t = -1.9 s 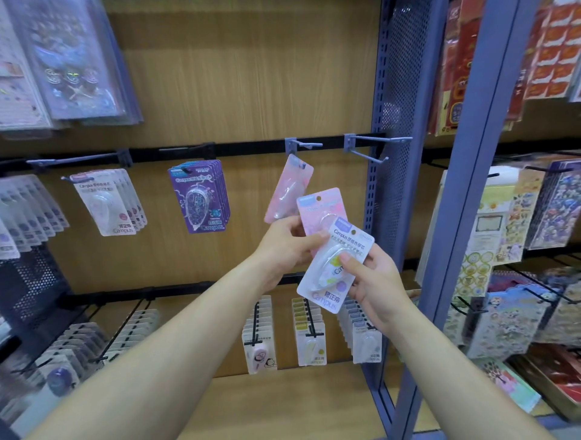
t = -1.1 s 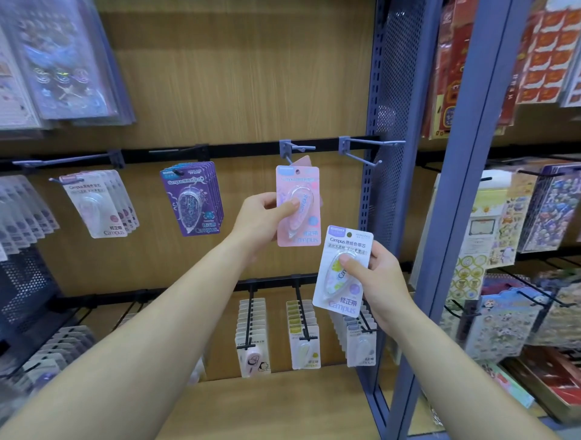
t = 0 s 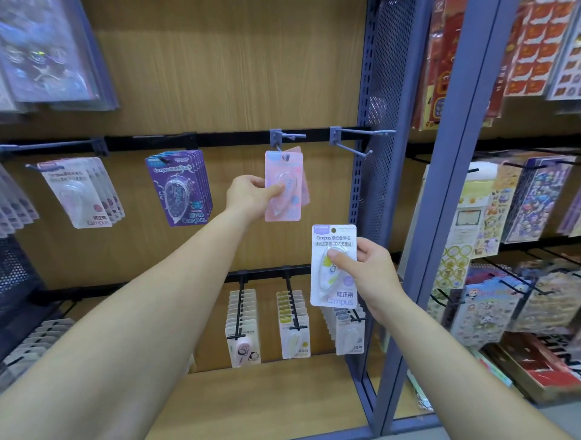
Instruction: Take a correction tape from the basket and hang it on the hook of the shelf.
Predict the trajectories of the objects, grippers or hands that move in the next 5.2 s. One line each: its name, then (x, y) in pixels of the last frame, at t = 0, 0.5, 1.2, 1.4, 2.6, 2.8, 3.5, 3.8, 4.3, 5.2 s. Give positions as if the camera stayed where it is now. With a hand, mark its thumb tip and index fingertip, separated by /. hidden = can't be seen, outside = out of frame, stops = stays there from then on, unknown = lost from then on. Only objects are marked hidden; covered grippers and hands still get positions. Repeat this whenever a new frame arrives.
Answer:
white correction tape pack with lilac label: (333, 266) (266, 346) (187, 432) (147, 438) outside outside outside hidden hidden hidden
left hand: (283, 182)/(271, 186) (257, 367)/(254, 350) (148, 439)/(146, 416) outside/(107, 425) outside outside (14, 431)/(23, 399) outside outside outside
right hand: (330, 252)/(332, 241) (267, 329)/(273, 324) (197, 430)/(206, 416) (156, 433)/(167, 419) outside outside (43, 419)/(76, 397) outside outside outside

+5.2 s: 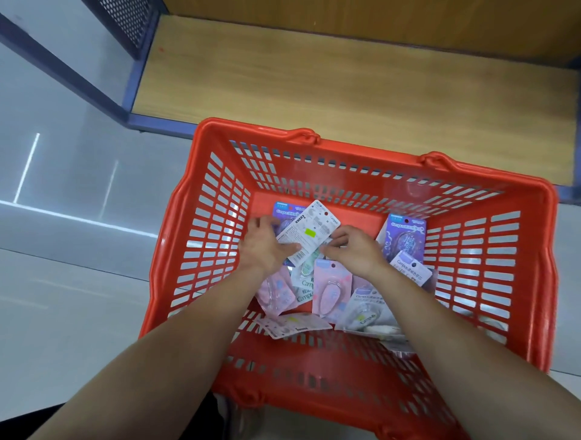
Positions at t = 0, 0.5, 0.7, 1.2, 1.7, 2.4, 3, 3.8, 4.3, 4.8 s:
purple correction tape pack: (286, 216) (292, 240) (289, 238) (292, 208) (296, 211) (293, 197) (287, 197) (289, 188) (289, 39) hidden
green and white correction tape pack: (308, 233) (322, 231) (342, 230) (293, 245) (290, 246) (290, 235) (274, 218) (271, 211) hidden hidden
green and white correction tape pack: (305, 270) (305, 270) (305, 270) (305, 270) (305, 270) (324, 239) (294, 237) (290, 235) hidden hidden
green and white correction tape pack: (349, 256) (349, 256) (349, 256) (349, 256) (349, 256) (349, 256) (345, 258) (330, 241) (468, 220) hidden
left hand: (299, 245)/(275, 224) (298, 243)/(292, 233) (289, 232)/(289, 224) (297, 241)/(289, 227) (294, 242)/(288, 225) (292, 232)/(286, 212) (302, 238)/(287, 217) (301, 237)/(284, 211) (334, 245)/(311, 170) unknown
right hand: (318, 249)/(329, 240) (319, 229)/(333, 221) (344, 230)/(339, 219) (333, 229)/(323, 220) (318, 258)/(321, 243) (337, 215)/(334, 220) (342, 255)/(345, 234) (321, 249)/(331, 221) (416, 141)/(472, 77) unknown

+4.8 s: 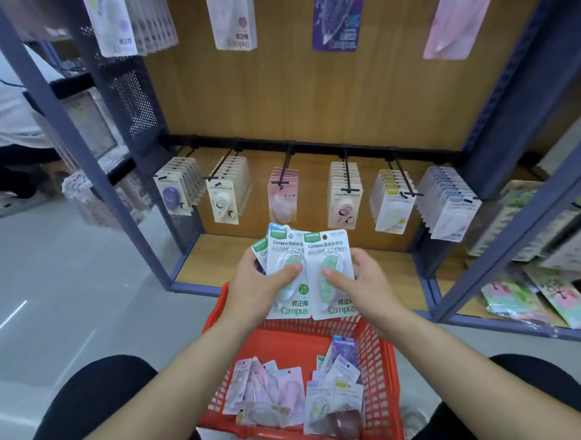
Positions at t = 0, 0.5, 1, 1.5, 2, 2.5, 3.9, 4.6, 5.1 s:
purple correction tape pack: (277, 226) (307, 228) hidden hidden hidden hidden hidden (538, 7) (574, 39)
green and white correction tape pack: (261, 251) (286, 239) (279, 174) (268, 59) outside outside (455, 48) (481, 43) (512, 53)
green and white correction tape pack: (289, 274) (305, 270) (293, 242) (274, 117) outside outside (546, 13) outside outside
green and white correction tape pack: (330, 274) (345, 273) (339, 252) (368, 81) outside outside outside outside hidden
left hand: (297, 270)/(285, 250) (312, 265)/(304, 243) (301, 237)/(295, 211) (293, 114)/(284, 83) outside (531, 7)/outside (482, 25)/outside (507, 15)/outside (530, 34)/(521, 12)
right hand: (324, 271)/(329, 256) (334, 274)/(333, 260) (333, 254)/(327, 235) (348, 111)/(360, 104) outside outside (520, 50)/(515, 58) outside (550, 50)/(543, 49)

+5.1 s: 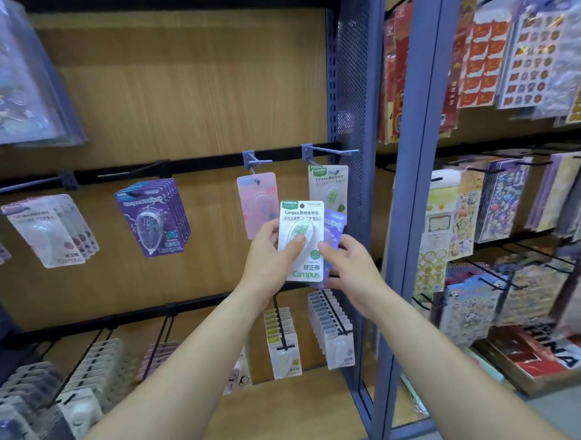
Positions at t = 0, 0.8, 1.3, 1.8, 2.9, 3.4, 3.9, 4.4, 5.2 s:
purple correction tape pack: (333, 231) (372, 247) (350, 255) (179, 244) (151, 223) (152, 228) hidden hidden hidden
green and white correction tape pack: (301, 240) (330, 202) (327, 194) (327, 194) (327, 194) (327, 194) hidden hidden hidden
left hand: (299, 238)/(290, 220) (334, 196)/(323, 188) (316, 220)/(297, 212) (124, 286)/(122, 270) (71, 293)/(74, 277) outside outside outside outside
right hand: (318, 244)/(317, 240) (373, 239)/(376, 237) (346, 250)/(352, 253) (173, 242)/(180, 244) (138, 230)/(162, 241) outside outside outside outside

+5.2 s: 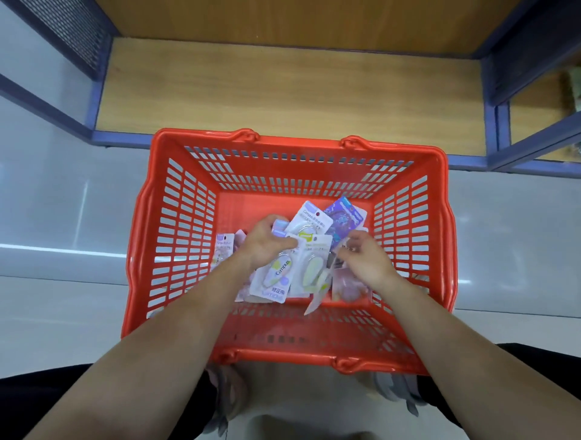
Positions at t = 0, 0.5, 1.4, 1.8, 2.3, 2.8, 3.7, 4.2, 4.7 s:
white-lilac and pink correction tape packs: (277, 267) (264, 262) (259, 253) (249, 245) (253, 211) (254, 207) (252, 203) (257, 197) (243, 166)
yellow and white correction tape pack: (313, 266) (290, 249) (305, 233) (273, 242) (265, 242) (265, 243) (266, 238) (266, 235) (255, 218)
white correction tape pack with lilac label: (308, 223) (308, 223) (308, 223) (308, 223) (308, 223) (282, 221) (286, 226) (293, 227) (314, 214)
left hand: (295, 244)/(288, 228) (269, 235)/(260, 221) (255, 228)/(244, 221) (252, 217)/(253, 223) (268, 237)/(254, 223) (268, 235)/(254, 216) (272, 229)/(261, 222) (269, 232)/(268, 221) (260, 211)/(254, 193)
right hand: (334, 251)/(342, 237) (285, 254)/(294, 241) (307, 232)/(311, 219) (275, 238)/(277, 231) (297, 218)/(293, 218) (282, 222)/(304, 199) (286, 246)/(293, 213) (288, 230)/(293, 215) (315, 196)/(309, 192)

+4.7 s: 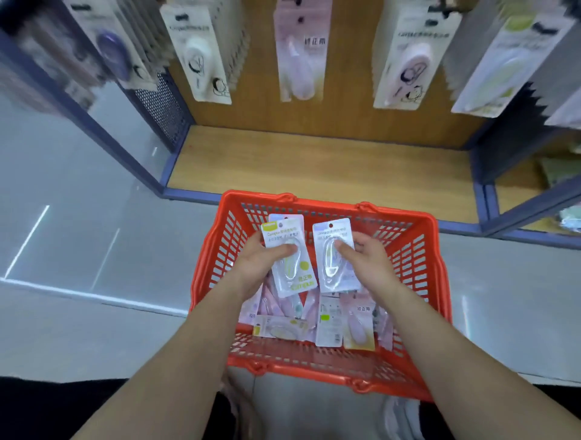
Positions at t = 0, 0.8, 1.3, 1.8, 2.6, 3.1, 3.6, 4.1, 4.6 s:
white-lilac and pink correction tape packs: (287, 219) (373, 140) outside hidden hidden hidden hidden hidden hidden
yellow and white correction tape pack: (290, 258) (377, 228) (452, 94) hidden hidden hidden outside outside hidden
white correction tape pack with lilac label: (336, 255) (512, 240) outside hidden hidden hidden hidden outside outside
left hand: (296, 252)/(291, 239) (395, 207)/(357, 167) (536, 65)/outside unknown
right hand: (336, 243)/(332, 240) (423, 230)/(433, 197) outside unknown

